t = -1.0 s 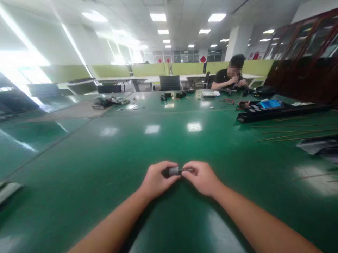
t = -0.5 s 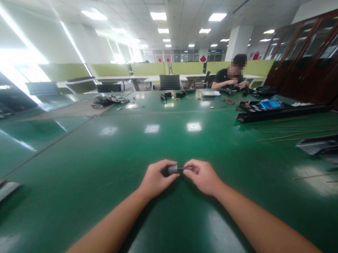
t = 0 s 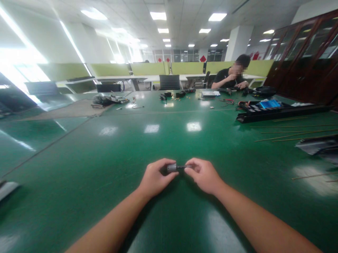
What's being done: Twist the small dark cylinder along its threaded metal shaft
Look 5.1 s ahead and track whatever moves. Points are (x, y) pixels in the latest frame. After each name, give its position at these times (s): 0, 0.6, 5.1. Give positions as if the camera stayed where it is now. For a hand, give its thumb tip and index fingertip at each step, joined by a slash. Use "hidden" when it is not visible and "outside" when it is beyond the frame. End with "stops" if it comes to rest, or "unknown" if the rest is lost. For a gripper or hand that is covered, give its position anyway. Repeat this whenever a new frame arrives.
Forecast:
right hand: (186, 169)/(185, 169) (188, 168)/(186, 167) (177, 196)/(173, 188)

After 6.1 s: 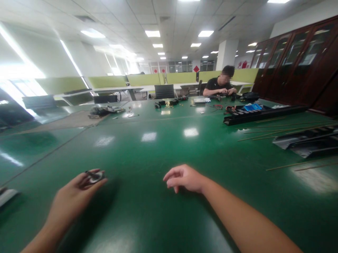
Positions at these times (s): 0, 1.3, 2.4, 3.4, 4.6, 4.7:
right hand: (166, 184)/(164, 181) (178, 175)/(175, 170) (175, 173)/(172, 172) stops

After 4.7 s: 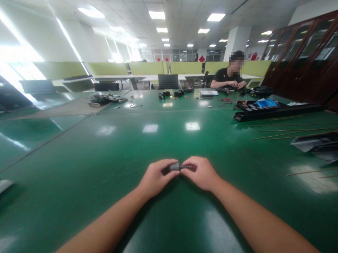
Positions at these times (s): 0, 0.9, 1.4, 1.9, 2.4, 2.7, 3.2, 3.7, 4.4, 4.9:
right hand: (182, 170)/(182, 170) (183, 169)/(182, 170) (183, 169)/(182, 170) (183, 169)/(182, 168) (183, 168)/(183, 166) (184, 167)/(183, 165) (184, 166)/(184, 165) (185, 166)/(184, 165) stops

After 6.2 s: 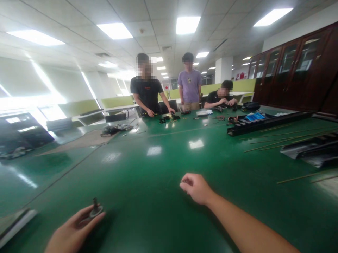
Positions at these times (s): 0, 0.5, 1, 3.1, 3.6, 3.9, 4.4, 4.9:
gray cylindrical part with threaded metal shaft: hidden hidden hidden hidden hidden hidden (163, 175) (169, 183)
right hand: (181, 185)/(182, 187) (179, 189)/(179, 190) (175, 190)/(180, 202) (172, 196)/(172, 203) (172, 197)/(172, 203) (171, 199)/(172, 204) (186, 179)/(183, 175) (185, 191)/(182, 177)

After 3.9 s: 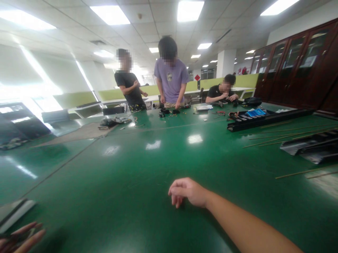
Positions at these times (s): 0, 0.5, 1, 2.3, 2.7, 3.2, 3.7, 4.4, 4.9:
gray cylindrical part with threaded metal shaft: hidden (162, 168) (167, 176) (172, 182) stops
right hand: (170, 191)/(170, 196) (185, 172)/(182, 168) (183, 184)/(180, 170) (181, 184)/(178, 182) (182, 184)/(178, 180) (180, 184)/(178, 183) stops

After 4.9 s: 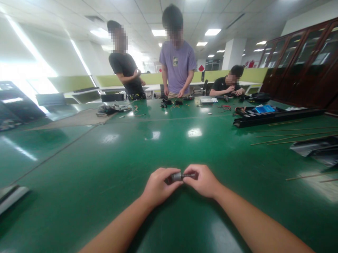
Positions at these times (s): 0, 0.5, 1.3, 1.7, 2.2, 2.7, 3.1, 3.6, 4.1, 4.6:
gray cylindrical part with threaded metal shaft: (177, 176) (177, 176) (175, 175) (175, 175) (175, 174) (174, 174) (174, 174) (173, 173) (173, 172) (171, 170)
left hand: (180, 182)/(180, 173) (180, 181)/(179, 172) (178, 180)/(178, 171) (179, 180)/(178, 171) (178, 180)/(178, 170) (178, 179)/(177, 170) (178, 179)/(177, 169) (177, 178)/(176, 168) (176, 177)/(176, 168) (173, 175)/(173, 167)
right hand: (185, 179)/(183, 178) (185, 178)/(184, 177) (186, 178)/(184, 176) (186, 177)/(184, 176) (186, 176)/(185, 176) (187, 175)/(185, 175) (187, 174)/(186, 174) (188, 173)/(187, 173) stops

